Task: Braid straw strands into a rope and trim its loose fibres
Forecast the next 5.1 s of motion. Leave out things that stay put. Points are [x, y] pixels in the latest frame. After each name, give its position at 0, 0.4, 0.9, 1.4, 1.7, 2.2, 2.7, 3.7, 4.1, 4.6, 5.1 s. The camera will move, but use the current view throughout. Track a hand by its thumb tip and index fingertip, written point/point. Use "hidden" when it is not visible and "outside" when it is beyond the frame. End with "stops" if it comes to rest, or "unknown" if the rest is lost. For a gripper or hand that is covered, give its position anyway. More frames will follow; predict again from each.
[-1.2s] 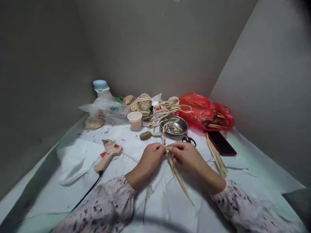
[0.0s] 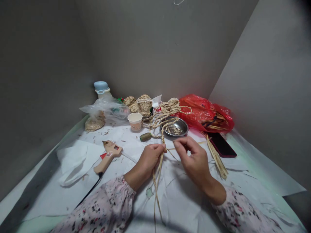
braided straw rope: [163, 142] [173, 143] [167, 142] [167, 143] [168, 144] [169, 144] [170, 143] [174, 140] [167, 144] [166, 144] [162, 144]
left hand: [167, 144]/[166, 153] [177, 155]/[177, 163] [172, 149]/[172, 157] [168, 151]/[170, 159] [168, 152]/[170, 159] [168, 151]/[169, 158] [172, 160]/[170, 163] [166, 146]/[167, 154] [171, 150]/[171, 157] [173, 150]/[168, 158] [164, 147]/[163, 155]
right hand: [177, 143]/[175, 145] [172, 148]/[174, 154] [169, 149]/[168, 154] [167, 152]/[165, 154] [170, 151]/[168, 153] [171, 149]/[169, 152] [171, 147]/[171, 150] [174, 143]/[176, 149] [169, 149]/[170, 154] [168, 149]/[167, 153] [167, 150]/[168, 155]

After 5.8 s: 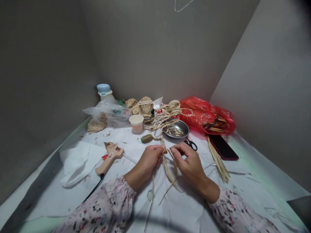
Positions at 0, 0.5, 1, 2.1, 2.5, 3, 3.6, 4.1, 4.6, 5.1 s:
bundle of loose straw strands: [218, 161] [218, 161] [218, 161] [208, 156] [204, 155] stops
wide straw strand: hidden hidden hidden hidden hidden hidden [207, 154] [200, 131] [176, 151] [166, 176]
left hand: [167, 146]/[166, 154] [172, 149]/[171, 159] [174, 151]/[172, 160] [168, 149]/[167, 155] [168, 150]/[168, 156] [170, 151]/[169, 157] [170, 151]/[169, 157] [169, 149]/[169, 155] [167, 147]/[162, 154] [168, 147]/[164, 155]

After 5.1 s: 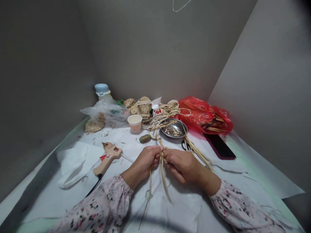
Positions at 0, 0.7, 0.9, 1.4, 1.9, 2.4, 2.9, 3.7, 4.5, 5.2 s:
wide straw strand: [164, 176] [161, 184] [161, 185] [161, 185] [156, 187] [142, 184] [149, 190] [149, 189] [151, 190] [153, 190]
right hand: [172, 167]/[164, 166] [174, 152]/[170, 149] [174, 152]/[171, 151] [175, 152]/[171, 151] [177, 157]/[174, 157] [174, 154]/[168, 153] [174, 153]/[168, 152] [172, 154]/[170, 153] [171, 153]/[169, 150] [171, 152]/[165, 151]

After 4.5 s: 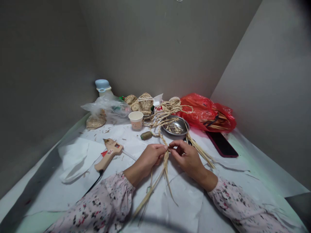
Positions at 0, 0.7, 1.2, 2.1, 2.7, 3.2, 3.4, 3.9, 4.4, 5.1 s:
wide straw strand: [152, 187] [153, 187] [158, 187] [157, 188] hidden hidden hidden hidden hidden hidden
left hand: [170, 148]/[165, 155] [172, 148]/[168, 155] [173, 150]/[168, 156] [171, 151]/[167, 158] [169, 151]/[168, 157] [168, 151]/[168, 157] [170, 155]/[171, 159] [172, 158]/[171, 159] [173, 162]/[173, 162] [172, 148]/[170, 157]
right hand: [172, 150]/[170, 147] [173, 149]/[166, 148] [173, 149]/[168, 151] [172, 152]/[169, 153] [172, 151]/[172, 153] [173, 149]/[173, 152] [173, 148]/[172, 151] [173, 147]/[171, 150] [172, 145]/[172, 149] [171, 148]/[172, 153]

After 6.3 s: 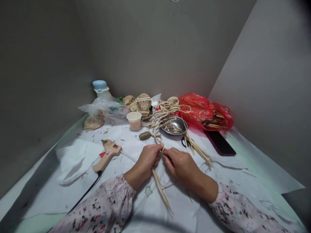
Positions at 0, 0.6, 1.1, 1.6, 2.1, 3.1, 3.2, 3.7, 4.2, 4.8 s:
braided straw rope: [159, 142] [161, 141] [162, 141] [161, 141] [160, 140] [160, 140] [160, 140] [165, 142] stops
thin straw strand: hidden hidden [188, 142] [184, 148] [191, 153] [184, 165] [163, 177] [149, 179] [154, 178] [146, 181]
left hand: [164, 146]/[159, 154] [165, 143]/[164, 151] [165, 143]/[165, 151] [165, 143]/[165, 151] [166, 143]/[165, 150] [167, 143]/[165, 150] [167, 144]/[165, 150] [172, 149]/[171, 158] [171, 149]/[170, 157] [170, 152]/[168, 156]
right hand: [165, 158]/[162, 158] [180, 143]/[182, 147] [186, 152]/[188, 156] [183, 145]/[185, 150] [172, 152]/[167, 147] [169, 158]/[162, 153] [170, 158]/[162, 154] [170, 148]/[166, 151] [170, 149]/[169, 153] [169, 151]/[168, 153]

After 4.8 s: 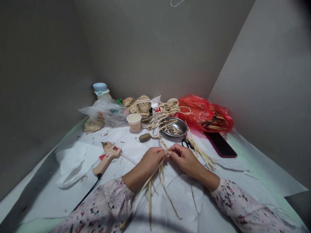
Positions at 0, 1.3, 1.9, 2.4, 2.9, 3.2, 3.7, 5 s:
braided straw rope: [164, 144] [167, 145] [168, 144] [173, 142] [166, 146] [165, 147] [162, 146] [172, 143]
left hand: [170, 154]/[168, 159] [169, 158]/[169, 161] [170, 162]/[169, 165] [171, 155]/[169, 162] [171, 149]/[170, 160] [174, 151]/[169, 162] [165, 151]/[166, 160] [179, 159]/[182, 167]
right hand: [169, 154]/[168, 155] [171, 151]/[170, 153] [169, 148]/[170, 151] [173, 146]/[174, 148] [169, 151]/[170, 155] [169, 152]/[169, 155] [170, 150]/[172, 158] [174, 146]/[171, 151]

